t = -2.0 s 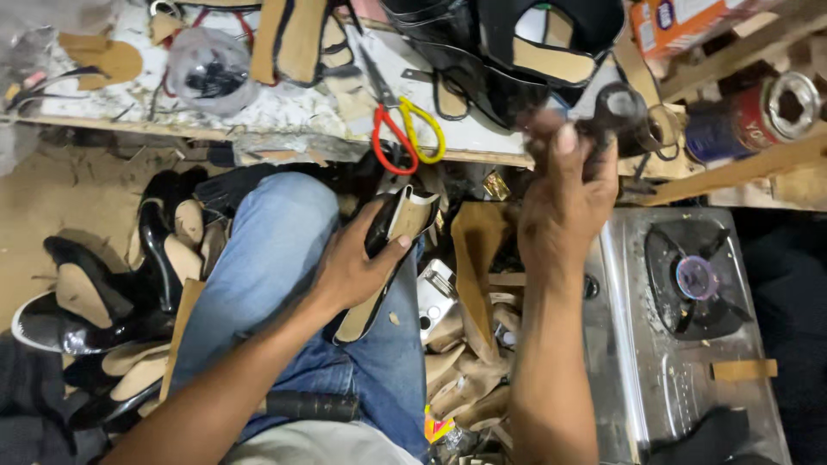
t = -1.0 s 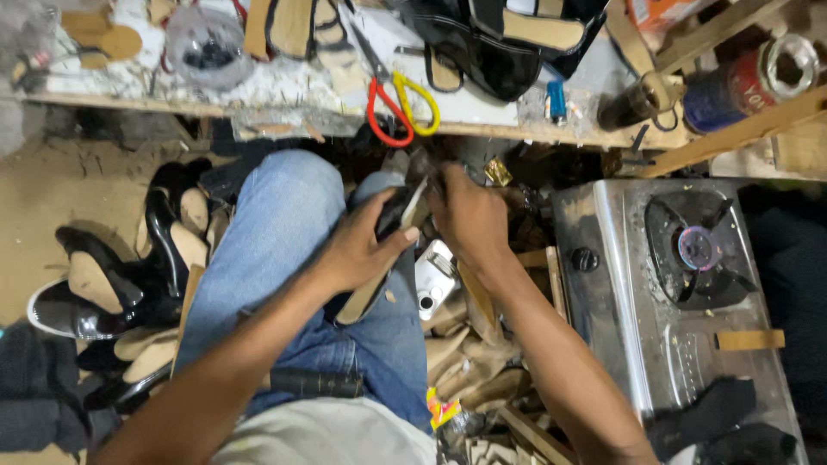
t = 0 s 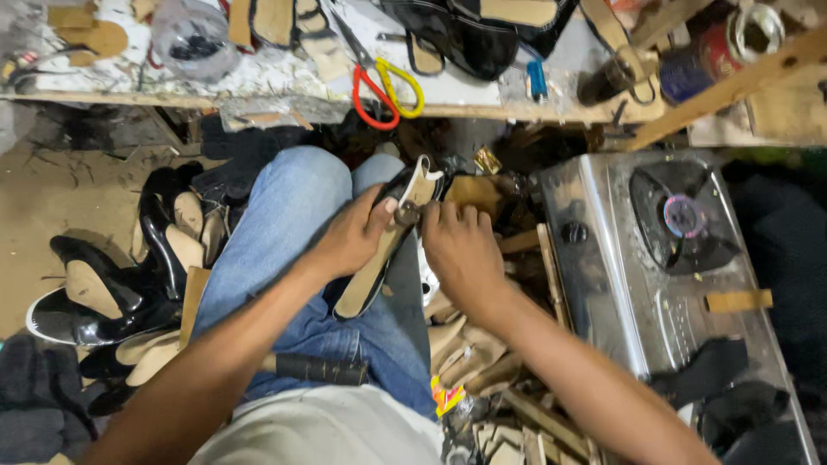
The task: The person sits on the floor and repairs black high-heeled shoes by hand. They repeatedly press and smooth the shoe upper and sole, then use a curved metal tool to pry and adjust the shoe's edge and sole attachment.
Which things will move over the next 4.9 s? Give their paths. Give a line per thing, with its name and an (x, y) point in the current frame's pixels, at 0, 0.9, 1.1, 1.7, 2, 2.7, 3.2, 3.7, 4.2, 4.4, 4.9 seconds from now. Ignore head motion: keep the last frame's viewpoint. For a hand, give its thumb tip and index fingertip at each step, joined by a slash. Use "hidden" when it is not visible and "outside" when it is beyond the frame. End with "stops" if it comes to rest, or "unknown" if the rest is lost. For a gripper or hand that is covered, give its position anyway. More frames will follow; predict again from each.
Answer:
black shoe with tan insole on a last: (388, 243) (382, 245) (386, 250) (382, 242) (383, 249) (379, 248) (382, 252) (375, 249) (372, 249) (380, 258) (387, 262)
metal lasting pincers: (413, 214) (409, 208) (409, 208) (436, 209) (420, 206) (416, 196) (423, 193) (409, 196) (405, 198) (419, 205) (424, 220)
left hand: (389, 201)/(390, 188) (386, 198)/(383, 186) (388, 206)/(386, 191) (387, 196)/(385, 181) (390, 203)/(393, 176) (384, 194)/(391, 179) (399, 193)/(398, 185) (390, 187)/(391, 181) (390, 185)/(398, 197) (399, 199)/(394, 189) (404, 209)/(408, 198)
right hand: (442, 235)/(441, 221) (434, 231)/(438, 223) (425, 232)/(435, 236) (463, 238)/(464, 243) (441, 227)/(445, 228) (430, 219)/(440, 214) (449, 218)/(449, 207) (443, 212)/(446, 198) (427, 233)/(429, 218) (435, 238)/(441, 234) (441, 257)/(445, 254)

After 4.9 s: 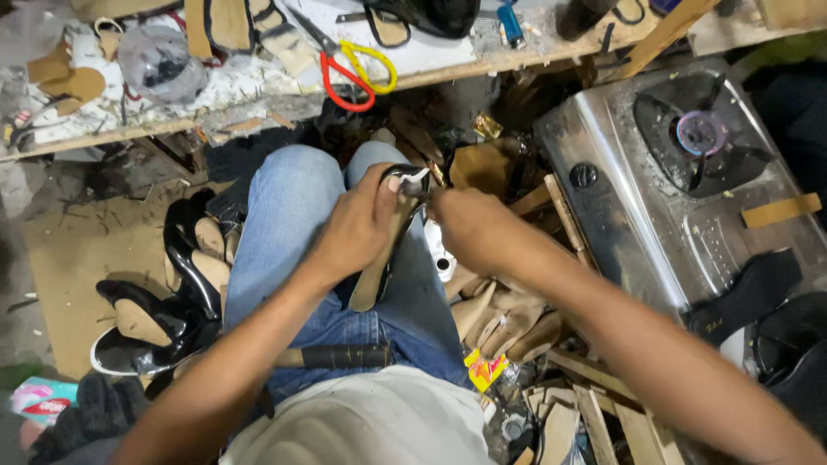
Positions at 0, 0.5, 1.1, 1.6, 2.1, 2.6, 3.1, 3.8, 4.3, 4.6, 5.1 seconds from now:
black shoe with tan insole on a last: (388, 239) (387, 243) (430, 234) (384, 252) (351, 241) (217, 195) (269, 209) (139, 187) (210, 188) (236, 190) (199, 190)
metal lasting pincers: (419, 191) (419, 206) (438, 260) (419, 227) (409, 254) (341, 180) (361, 187) (336, 171) (264, 182) (269, 165) (236, 165)
left hand: (392, 182)/(396, 172) (398, 182)/(415, 202) (425, 219)/(432, 202) (404, 200)/(422, 211) (343, 188)/(349, 177) (231, 179)/(220, 139) (303, 211)/(271, 159) (150, 184)/(113, 134) (219, 204)/(194, 151) (238, 186)/(230, 135) (192, 167)/(206, 138)
right hand: (442, 224)/(447, 221) (431, 233)/(437, 228) (437, 249)/(427, 273) (409, 240)/(415, 238) (395, 258)/(383, 268) (309, 176)/(298, 195) (315, 193)/(317, 194) (277, 209)/(289, 175) (266, 205)/(288, 185) (298, 192)/(322, 178) (291, 169)/(267, 132)

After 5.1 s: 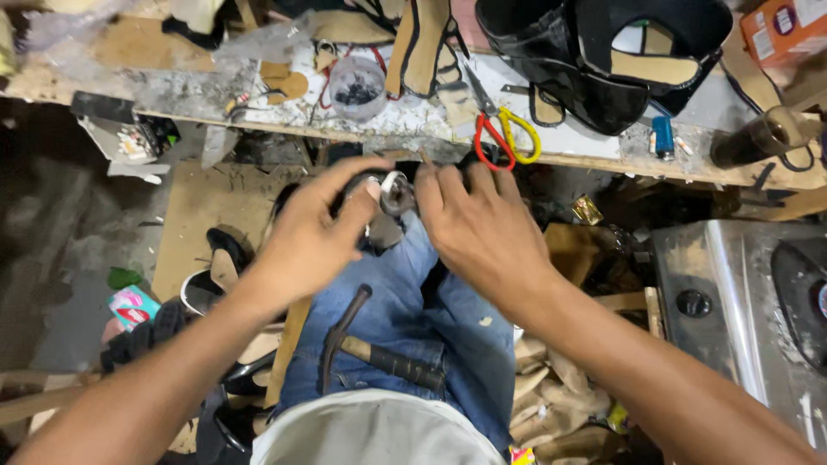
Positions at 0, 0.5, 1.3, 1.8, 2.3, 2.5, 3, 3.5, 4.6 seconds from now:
black shoe with tan insole on a last: (371, 211) (371, 218) (366, 210) (363, 220) (356, 226) (343, 230) (332, 235) (312, 250) (328, 260)
metal lasting pincers: (402, 198) (391, 203) (385, 198) (384, 221) (379, 231) (366, 238) (348, 256) (309, 286) (330, 321)
left hand: (378, 192)/(390, 170) (367, 180)/(387, 163) (367, 179)/(384, 164) (368, 198)/(382, 179) (356, 219)/(367, 189) (355, 224)/(369, 188) (328, 244)/(333, 214) (275, 278)/(280, 247) (299, 307)/(296, 273)
right hand: (445, 215)/(437, 179) (412, 221)/(411, 204) (407, 219)/(405, 189) (396, 239)/(397, 221) (387, 249)/(389, 243) (394, 259)/(387, 222) (378, 274)/(368, 245) (341, 300)/(328, 273) (341, 351)/(356, 325)

